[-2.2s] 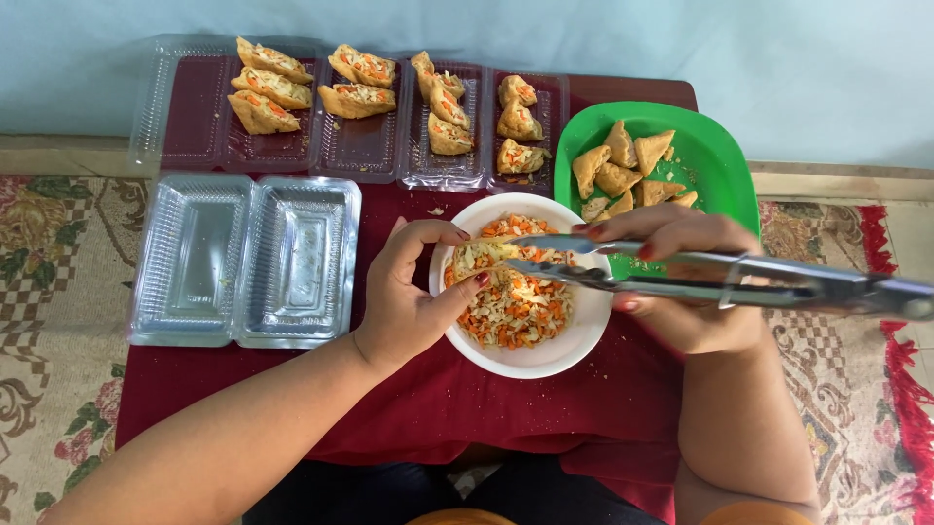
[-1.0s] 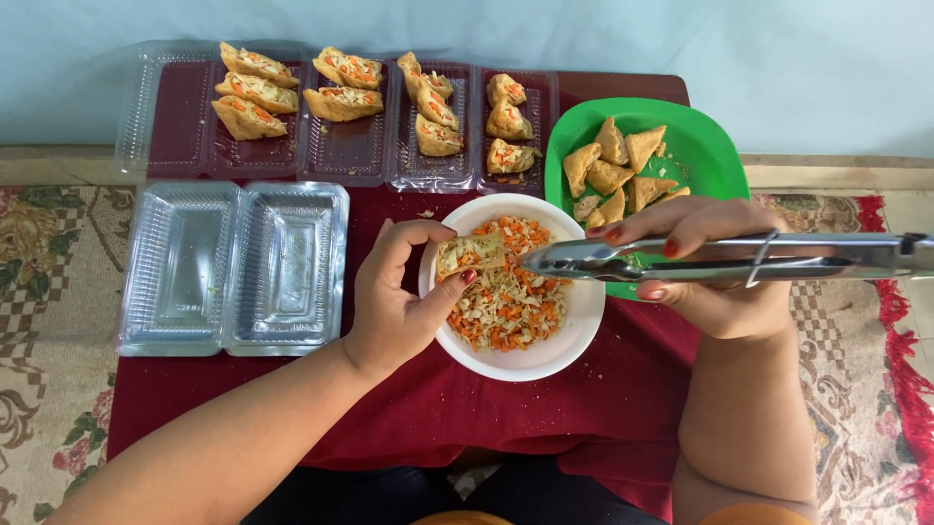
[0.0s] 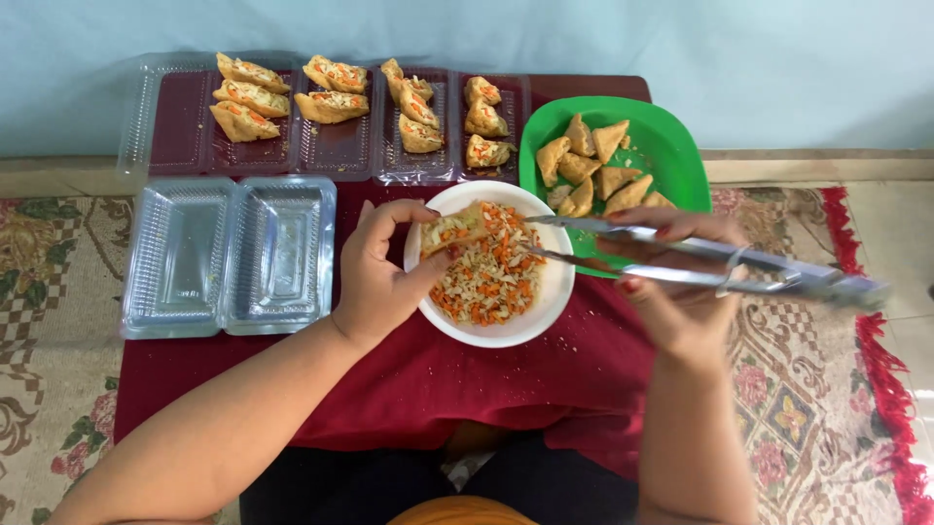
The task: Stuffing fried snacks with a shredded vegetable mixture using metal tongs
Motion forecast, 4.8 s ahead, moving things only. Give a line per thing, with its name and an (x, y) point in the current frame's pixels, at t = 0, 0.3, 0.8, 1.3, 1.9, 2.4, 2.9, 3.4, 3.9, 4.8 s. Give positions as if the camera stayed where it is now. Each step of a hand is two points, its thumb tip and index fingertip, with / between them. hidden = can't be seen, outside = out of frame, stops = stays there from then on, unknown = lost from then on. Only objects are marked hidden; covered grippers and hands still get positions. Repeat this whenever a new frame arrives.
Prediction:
metal tongs: (703, 264) (634, 307) (611, 280) (616, 277) (622, 288) (642, 314) (622, 256) (635, 172) (614, 187) (640, 193)
fried triangular snack pocket: (452, 230) (431, 221) (422, 226) (430, 224) (438, 223) (434, 228) (444, 231) (462, 216) stops
left hand: (449, 251)/(429, 223) (437, 242)/(408, 215) (434, 240)/(396, 226) (440, 236)/(405, 220) (448, 236)/(413, 218) (444, 239)/(408, 222) (444, 252)/(424, 226) (450, 230)/(441, 208) (453, 219)/(442, 197) (454, 220)/(434, 202)
right hand: (628, 281)/(670, 238) (589, 302)/(628, 283) (563, 276)/(599, 255) (570, 277)/(607, 253) (575, 285)/(611, 260) (579, 309)/(619, 280) (553, 285)/(570, 257) (598, 187)/(615, 143) (566, 213)/(590, 173) (579, 216)/(606, 187)

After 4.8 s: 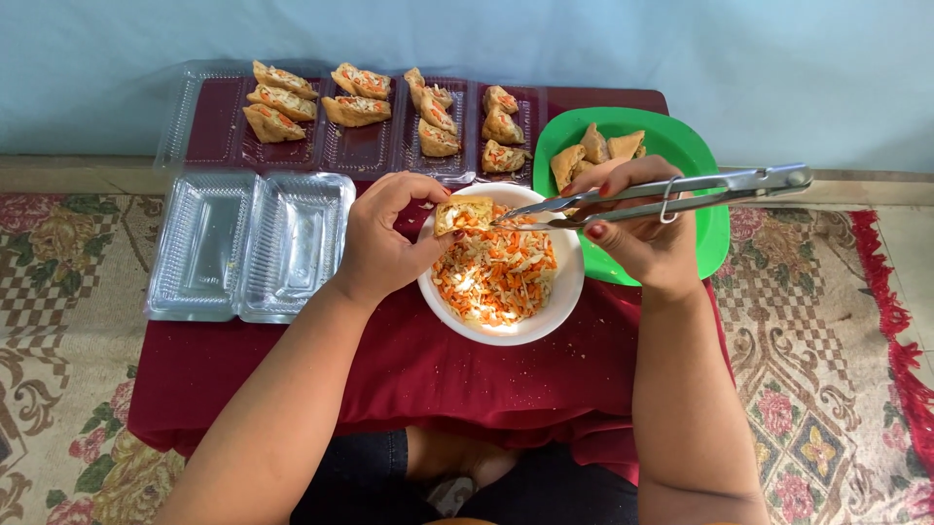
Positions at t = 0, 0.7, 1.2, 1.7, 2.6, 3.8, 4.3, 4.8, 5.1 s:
metal tongs: (649, 198) (628, 220) (632, 219) (603, 226) (596, 228) (664, 209) (636, 218) (669, 210) (672, 200)
right hand: (586, 222)/(614, 193) (566, 244)/(588, 211) (563, 242)/(588, 213) (542, 242)/(570, 217) (543, 244)/(570, 213) (602, 239)/(629, 193) (569, 252)/(585, 223) (602, 241)/(628, 209) (614, 221)/(654, 184)

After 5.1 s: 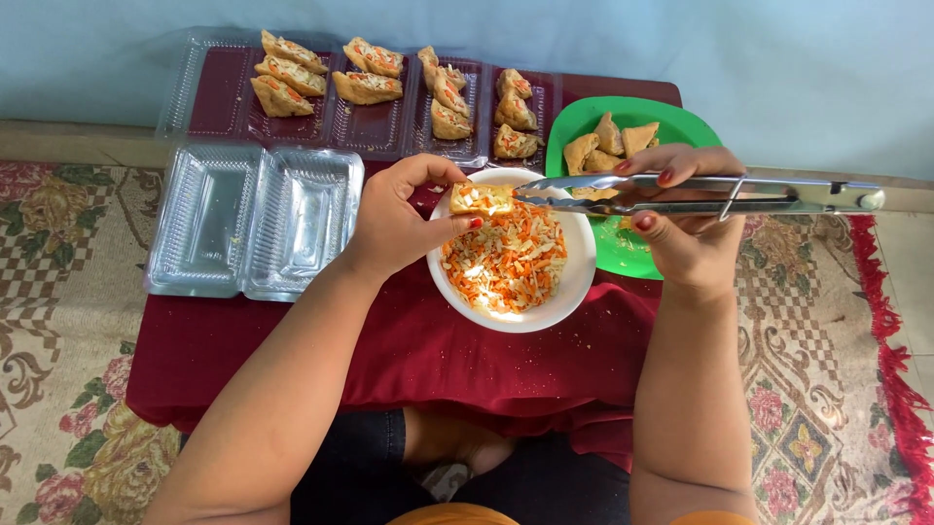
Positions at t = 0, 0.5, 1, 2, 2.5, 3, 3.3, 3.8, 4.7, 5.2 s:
metal tongs: (698, 194) (687, 197) (663, 204) (677, 192) (658, 193) (677, 198) (672, 200) (672, 212) (670, 203) (711, 192)
right hand: (637, 213)/(680, 177) (620, 218)/(659, 182) (598, 224)/(628, 191) (606, 210)/(639, 179) (589, 208)/(620, 179) (610, 223)/(642, 183) (604, 220)/(636, 183) (606, 250)/(626, 205) (599, 222)/(635, 191) (654, 212)/(683, 172)

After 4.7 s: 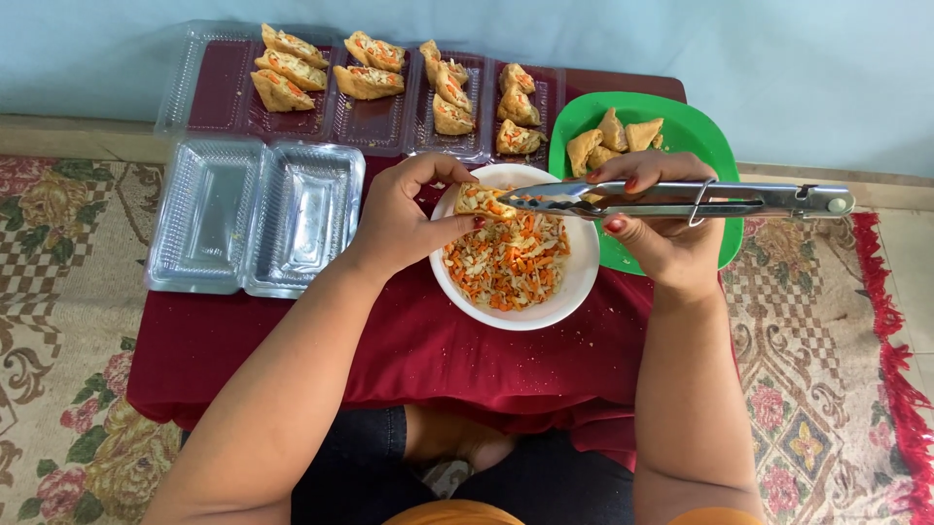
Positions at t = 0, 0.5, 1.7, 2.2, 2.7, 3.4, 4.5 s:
metal tongs: (674, 200) (715, 189) (670, 197) (664, 199) (669, 195) (653, 201) (616, 226)
right hand: (602, 218)/(638, 187) (657, 208)/(687, 168) (607, 211)/(643, 178) (595, 218)/(630, 181) (602, 212)/(637, 176) (588, 218)/(620, 181) (549, 253)/(567, 215)

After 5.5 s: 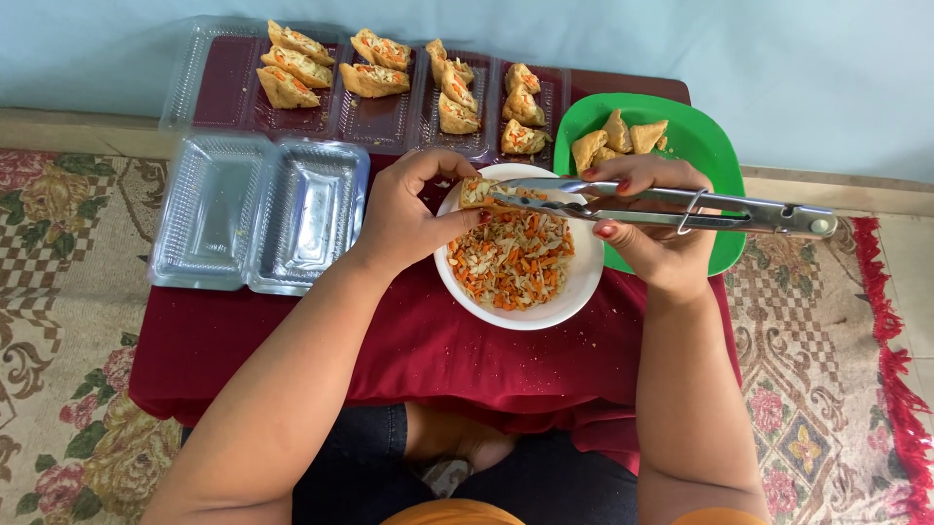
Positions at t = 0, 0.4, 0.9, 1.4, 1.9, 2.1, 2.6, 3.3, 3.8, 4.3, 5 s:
metal tongs: (660, 209) (624, 223) (594, 228) (610, 224) (603, 229) (603, 226) (626, 229) (658, 208) (641, 219) (681, 205) (672, 207)
right hand: (598, 223)/(634, 190) (555, 249)/(574, 215) (528, 250)/(546, 224) (545, 247)/(563, 217) (536, 249)/(556, 227) (536, 251)/(555, 217) (559, 249)/(577, 223) (597, 226)/(631, 191) (571, 233)/(603, 205) (614, 217)/(651, 186) (605, 222)/(639, 190)

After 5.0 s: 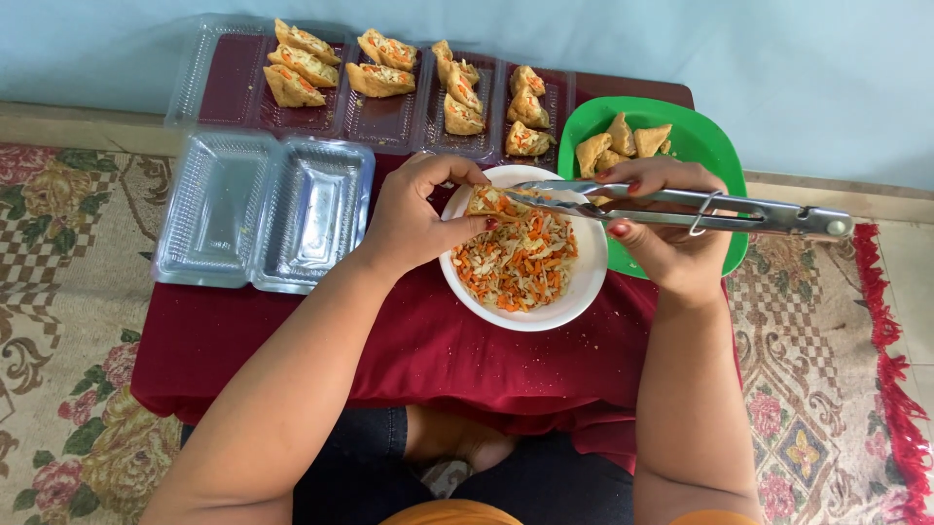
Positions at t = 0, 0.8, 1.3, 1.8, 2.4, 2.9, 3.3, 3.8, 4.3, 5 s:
metal tongs: (677, 209) (654, 213) (682, 206) (692, 213) (730, 206) (688, 201) (718, 202) (669, 217) (696, 207) (720, 248)
left hand: (490, 221)/(480, 184) (492, 224)/(482, 186) (491, 219)/(479, 181) (488, 206)/(473, 166) (486, 218)/(476, 181) (490, 225)/(480, 186) (486, 219)/(480, 182) (487, 218)/(476, 183) (487, 225)/(481, 188) (487, 219)/(467, 183)
right hand: (610, 223)/(644, 192) (586, 233)/(615, 201) (613, 221)/(645, 189) (628, 251)/(637, 205) (654, 227)/(691, 191) (618, 218)/(648, 181) (645, 229)/(671, 189) (596, 244)/(617, 217) (620, 225)/(656, 192) (652, 252)/(696, 216)

